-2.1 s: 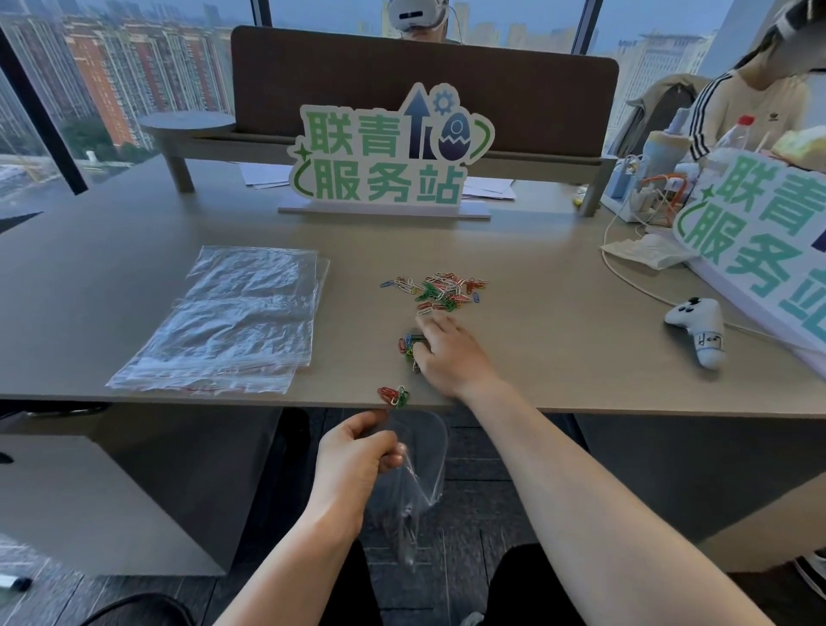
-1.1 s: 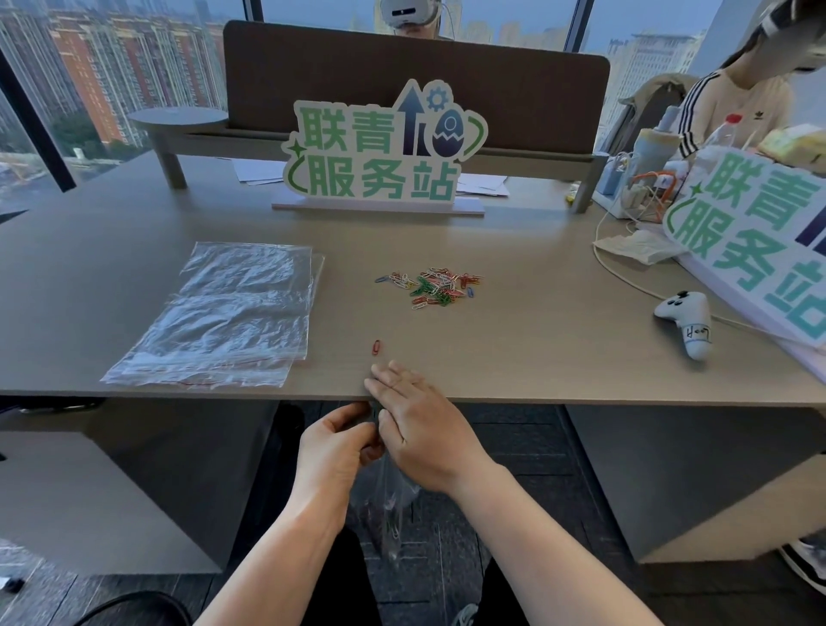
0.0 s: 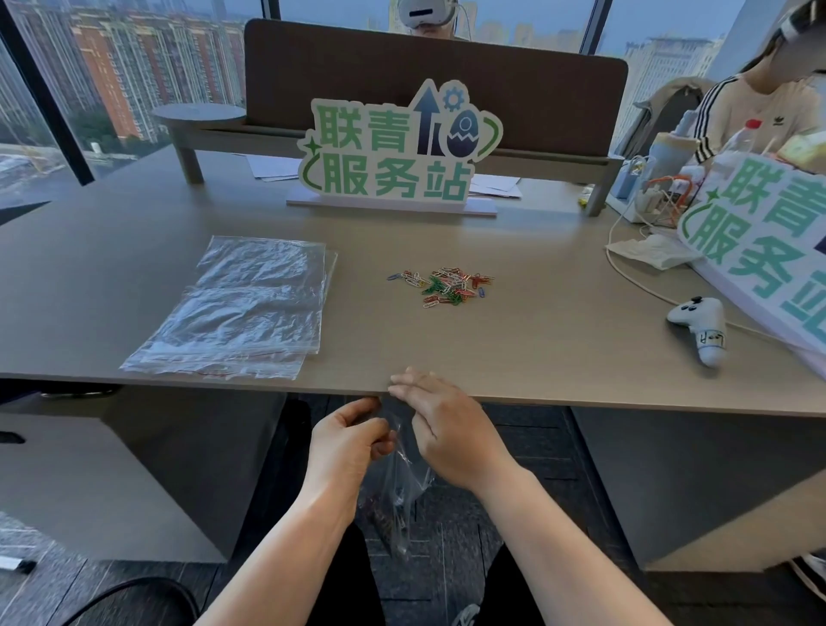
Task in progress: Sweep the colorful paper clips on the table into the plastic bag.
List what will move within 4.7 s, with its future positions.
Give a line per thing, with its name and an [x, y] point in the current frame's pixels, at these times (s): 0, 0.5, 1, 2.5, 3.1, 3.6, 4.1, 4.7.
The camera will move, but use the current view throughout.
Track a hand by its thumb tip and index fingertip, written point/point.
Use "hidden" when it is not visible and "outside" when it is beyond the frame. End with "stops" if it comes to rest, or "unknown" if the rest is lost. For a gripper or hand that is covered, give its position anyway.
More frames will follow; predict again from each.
clear zip plastic bag: [394, 488] [402, 473] [405, 454] [412, 468] [408, 480] [392, 499] [400, 477] [388, 472]
pile of colorful paper clips: [447, 285] [447, 285] [439, 284] [410, 348] [398, 351] [395, 351] [397, 342] [388, 348]
right hand: [422, 408]/[390, 383] [451, 335]/[457, 300] [441, 282]/[464, 264] [442, 338]/[437, 310] [417, 381]/[412, 341] [402, 409]/[399, 363] [431, 354]/[423, 316] [390, 336]/[384, 311]

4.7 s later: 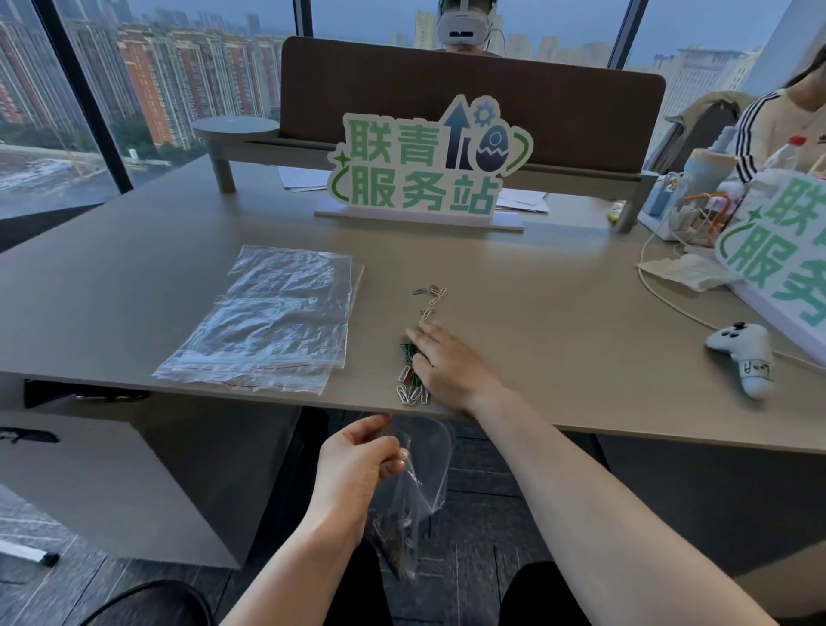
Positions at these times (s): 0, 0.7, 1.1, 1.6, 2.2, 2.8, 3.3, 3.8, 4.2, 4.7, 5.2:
clear zip plastic bag: [410, 494] [398, 514] [391, 520] [393, 513] [400, 495] [390, 480] [391, 479] [392, 490] [382, 509] [376, 515] [367, 527]
pile of colorful paper clips: [413, 365] [394, 398] [393, 409] [384, 540] [388, 538] [377, 524] [381, 526] [382, 529] [376, 535] [370, 546] [365, 582]
left hand: [394, 447]/[388, 421] [390, 445]/[382, 419] [389, 442]/[379, 416] [386, 444]/[381, 420] [383, 448]/[376, 422] [373, 444]/[378, 415] [372, 443]/[377, 417] [377, 444]/[378, 420] [378, 441]/[378, 420] [369, 448]/[364, 423] [356, 464]/[346, 439]
right hand: [417, 353]/[410, 327] [402, 404]/[404, 365] [410, 422]/[399, 382] [408, 420]/[376, 384] [450, 357]/[441, 321] [400, 302]/[418, 278] [401, 317]/[408, 298] [390, 365]/[393, 337] [386, 416]/[373, 378] [403, 447]/[379, 415] [378, 501]/[401, 517]

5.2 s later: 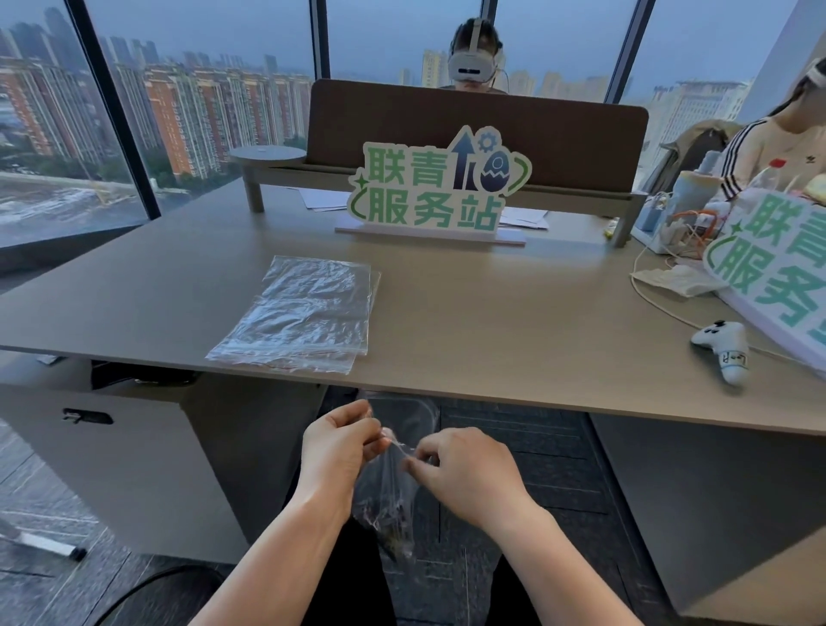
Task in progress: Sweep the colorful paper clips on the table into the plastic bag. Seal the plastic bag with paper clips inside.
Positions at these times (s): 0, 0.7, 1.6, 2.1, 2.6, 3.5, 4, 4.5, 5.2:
clear zip plastic bag: [390, 480] [432, 464] [520, 221] [510, 240] [513, 240] [510, 250] [510, 254] stops
pile of colorful paper clips: [388, 527] [432, 548] [504, 301] [496, 302] [499, 298] [495, 300] [494, 304] [496, 308] [500, 313]
left hand: [379, 429]/[370, 411] [340, 370]/[365, 318] [420, 130]/[428, 116] [446, 164]/[448, 139] [469, 165]/[471, 142] [470, 178]/[472, 171] [463, 177]/[469, 173] stops
right hand: [400, 454]/[419, 471] [433, 347]/[459, 370] [604, 88]/[605, 108] [569, 148]/[570, 134] [470, 159]/[477, 165] [471, 171]/[476, 176] [495, 174]/[498, 180] [551, 182]/[557, 189] [600, 193]/[603, 200]

